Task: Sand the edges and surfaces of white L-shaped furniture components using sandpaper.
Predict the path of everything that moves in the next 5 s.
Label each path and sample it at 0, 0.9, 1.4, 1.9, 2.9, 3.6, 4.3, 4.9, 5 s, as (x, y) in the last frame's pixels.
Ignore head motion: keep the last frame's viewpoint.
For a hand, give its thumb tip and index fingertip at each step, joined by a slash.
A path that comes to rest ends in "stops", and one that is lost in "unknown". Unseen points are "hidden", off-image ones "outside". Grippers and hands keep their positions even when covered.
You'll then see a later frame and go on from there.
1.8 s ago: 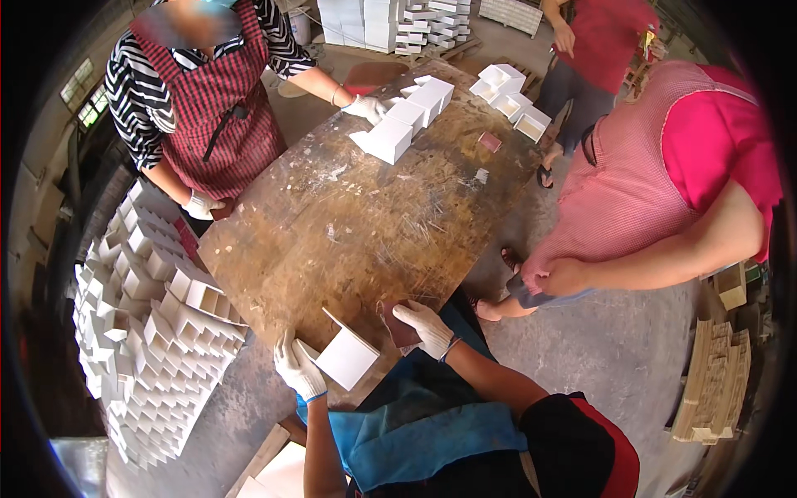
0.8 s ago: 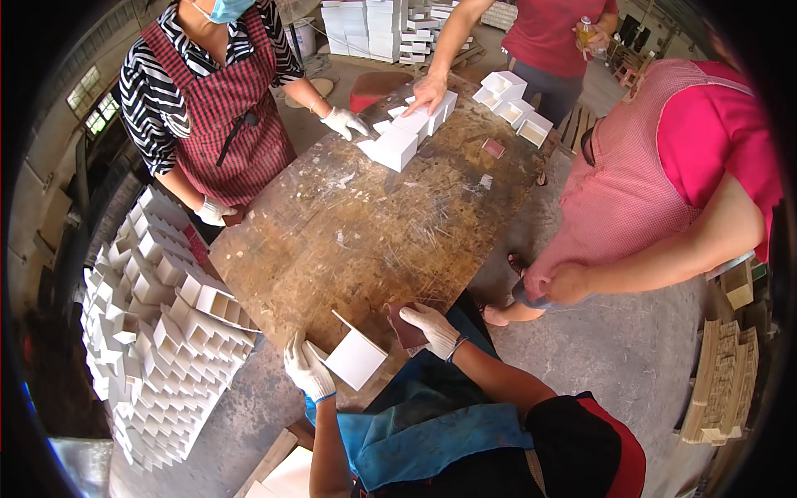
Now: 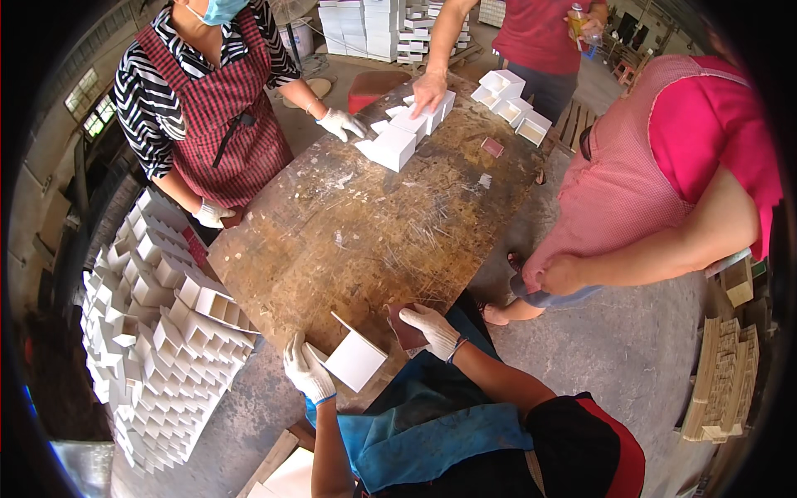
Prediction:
white house-shaped wooden box component: (354, 357) (354, 357) (354, 357) (354, 357) (354, 357) (357, 355) (360, 250) (408, 232) (408, 232)
folded reddish-brown sandpaper: (406, 326) (406, 328) (406, 326) (407, 327) (409, 329) (408, 330) (432, 300) stops
left hand: (302, 348)/(299, 339) (302, 348)/(300, 339) (303, 347)/(300, 338) (303, 349)/(301, 339) (305, 345)/(303, 334) (304, 345)/(295, 324) (347, 286)/(342, 278) (375, 284)/(372, 271) (360, 294)/(356, 282)
right hand: (403, 312)/(393, 310) (403, 312)/(393, 311) (404, 312)/(393, 310) (404, 313)/(394, 312) (403, 316)/(396, 312) (404, 315)/(396, 311) (431, 286)/(426, 284) stops

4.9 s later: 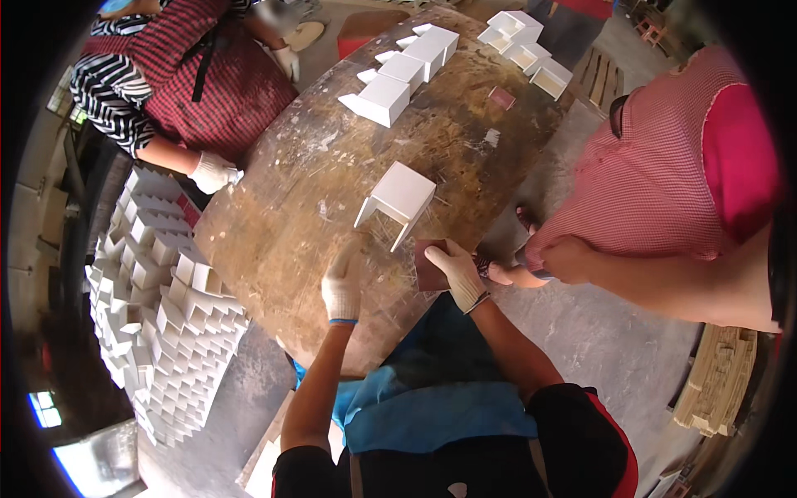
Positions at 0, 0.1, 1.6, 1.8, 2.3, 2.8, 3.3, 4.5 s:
white house-shaped wooden box component: (400, 199) (400, 199) (358, 219) (361, 219) (360, 217) (378, 225) stops
left hand: (363, 257)/(361, 243) (349, 268)/(345, 254) (319, 247)/(328, 242) (319, 250)/(330, 238) (330, 245)/(343, 233) (381, 271)/(378, 254) stops

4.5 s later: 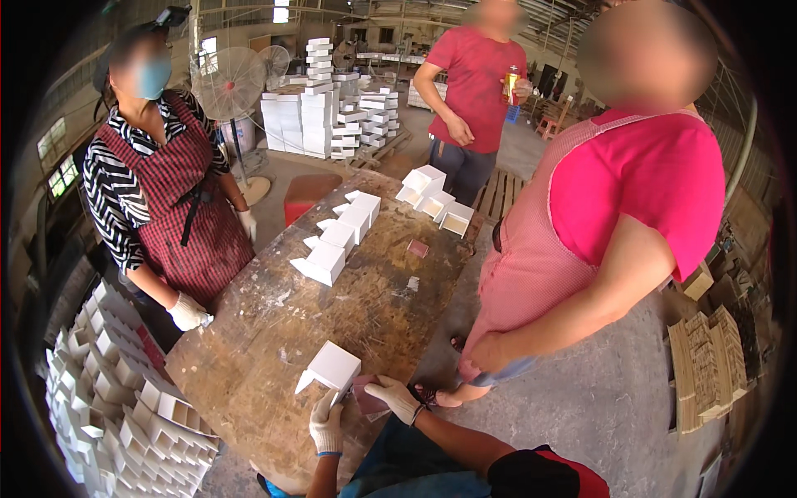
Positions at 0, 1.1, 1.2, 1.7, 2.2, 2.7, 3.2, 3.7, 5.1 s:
white house-shaped wooden box component: (331, 369) (315, 405) (315, 404) (317, 406) (316, 406) (317, 406) hidden hidden (309, 421)
folded reddish-brown sandpaper: (369, 395) (365, 419) (361, 418) (364, 429) (362, 430) (364, 433) (367, 432) (366, 433) (355, 433)
left hand: (338, 409)/(333, 395) (295, 416)/(295, 410) (294, 415)/(295, 409) (289, 404)/(295, 400) stops
right hand: (366, 388)/(362, 384) (365, 415)/(346, 383) (360, 413)/(342, 381) (364, 422)/(348, 395) (362, 426)/(343, 397) (362, 428)/(348, 397) (364, 426)/(357, 398) (363, 427)/(356, 400) (354, 426)/(346, 402)

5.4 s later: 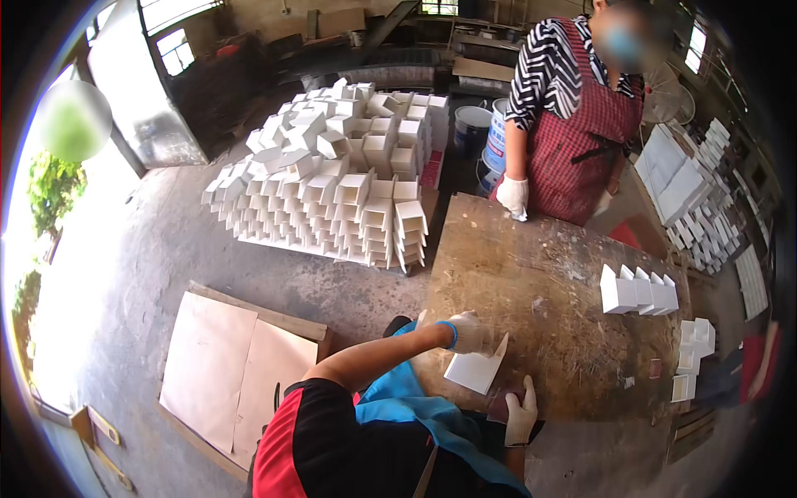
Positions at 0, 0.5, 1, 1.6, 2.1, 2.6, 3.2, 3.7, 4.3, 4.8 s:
white house-shaped wooden box component: (476, 367) (461, 363) (464, 361) (464, 358) (460, 362) (478, 369) (483, 373) stops
folded reddish-brown sandpaper: (499, 406) (495, 385) (501, 377) (503, 377) (499, 377) (502, 397) (509, 401) stops
left hand: (484, 354)/(481, 352) (478, 330)/(481, 317) (476, 327)/(480, 320) (474, 322)/(479, 315) (473, 325)/(477, 319) (489, 335)/(494, 328) stops
right hand: (511, 396)/(527, 378) (500, 382)/(522, 367) (498, 380)/(518, 366) (499, 380)/(518, 365) (496, 381)/(516, 366) (511, 389)/(529, 373) stops

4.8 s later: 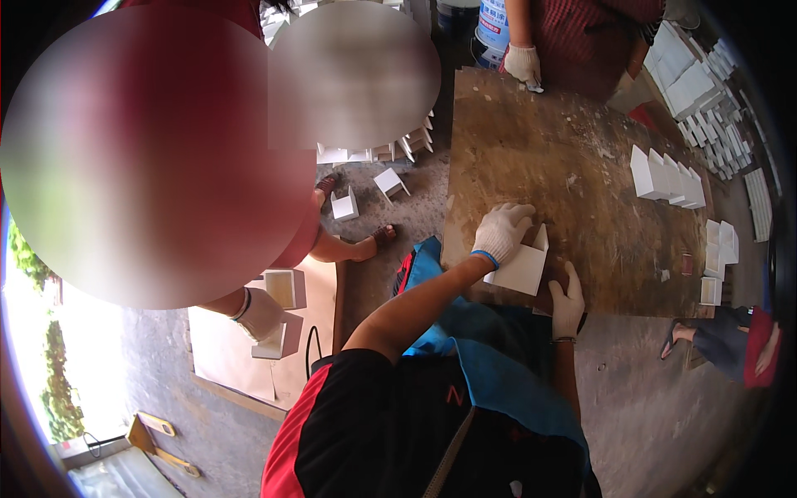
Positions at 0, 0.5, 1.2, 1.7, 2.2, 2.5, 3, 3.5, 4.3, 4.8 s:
white house-shaped wooden box component: (519, 266) (519, 266) (514, 262) (512, 266) (516, 275) (519, 272) (515, 272) (512, 271) (509, 269) (503, 271)
left hand: (527, 222)/(528, 212) (527, 222)/(530, 213) (520, 220)/(525, 212) (518, 220)/(522, 212) (517, 231)/(523, 218) (520, 229)/(524, 217) (517, 228)/(522, 215) (517, 224)/(521, 214) (511, 223)/(516, 213) (506, 223)/(511, 213)
right hand: (554, 282)/(568, 263) (555, 283)/(569, 264) (551, 281)/(567, 263) (549, 284)/(568, 266) (549, 296)/(568, 282) (548, 296)/(568, 282) (548, 293)/(567, 279) (546, 289)/(566, 276) (545, 286)/(563, 273) (540, 285)/(558, 272)

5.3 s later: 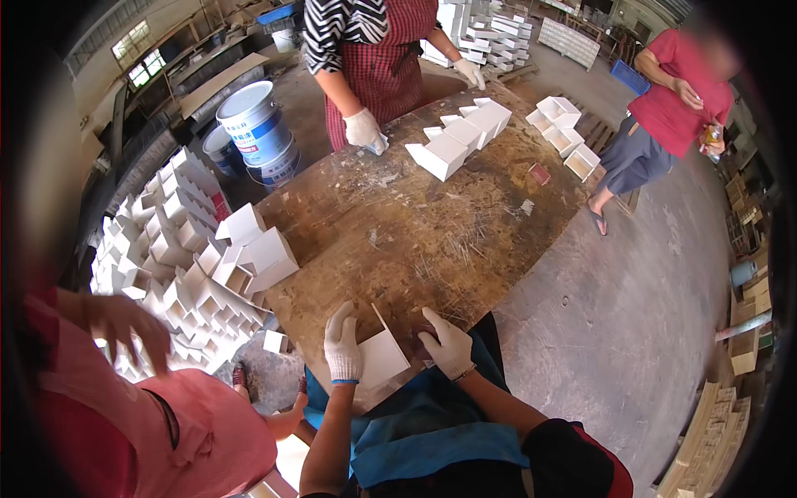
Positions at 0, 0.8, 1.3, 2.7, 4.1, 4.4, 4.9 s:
white house-shaped wooden box component: (381, 355) (378, 355) (379, 354) (379, 355) (377, 352) (364, 349) (364, 349)
folded reddish-brown sandpaper: (425, 344) (422, 345) (422, 341) (438, 342) (412, 336) (427, 318) (410, 341)
left hand: (348, 322)/(349, 309) (344, 323)/(346, 312) (347, 320)/(348, 309) (330, 328)/(326, 315) (341, 328)/(332, 316) (406, 363)/(391, 347) (381, 359)/(391, 358)
right hand: (423, 335)/(427, 311) (421, 337)/(424, 312) (420, 334)/(424, 311) (435, 330)/(426, 321) (411, 320)/(404, 318) (443, 304)/(416, 301) (433, 333)/(424, 322)

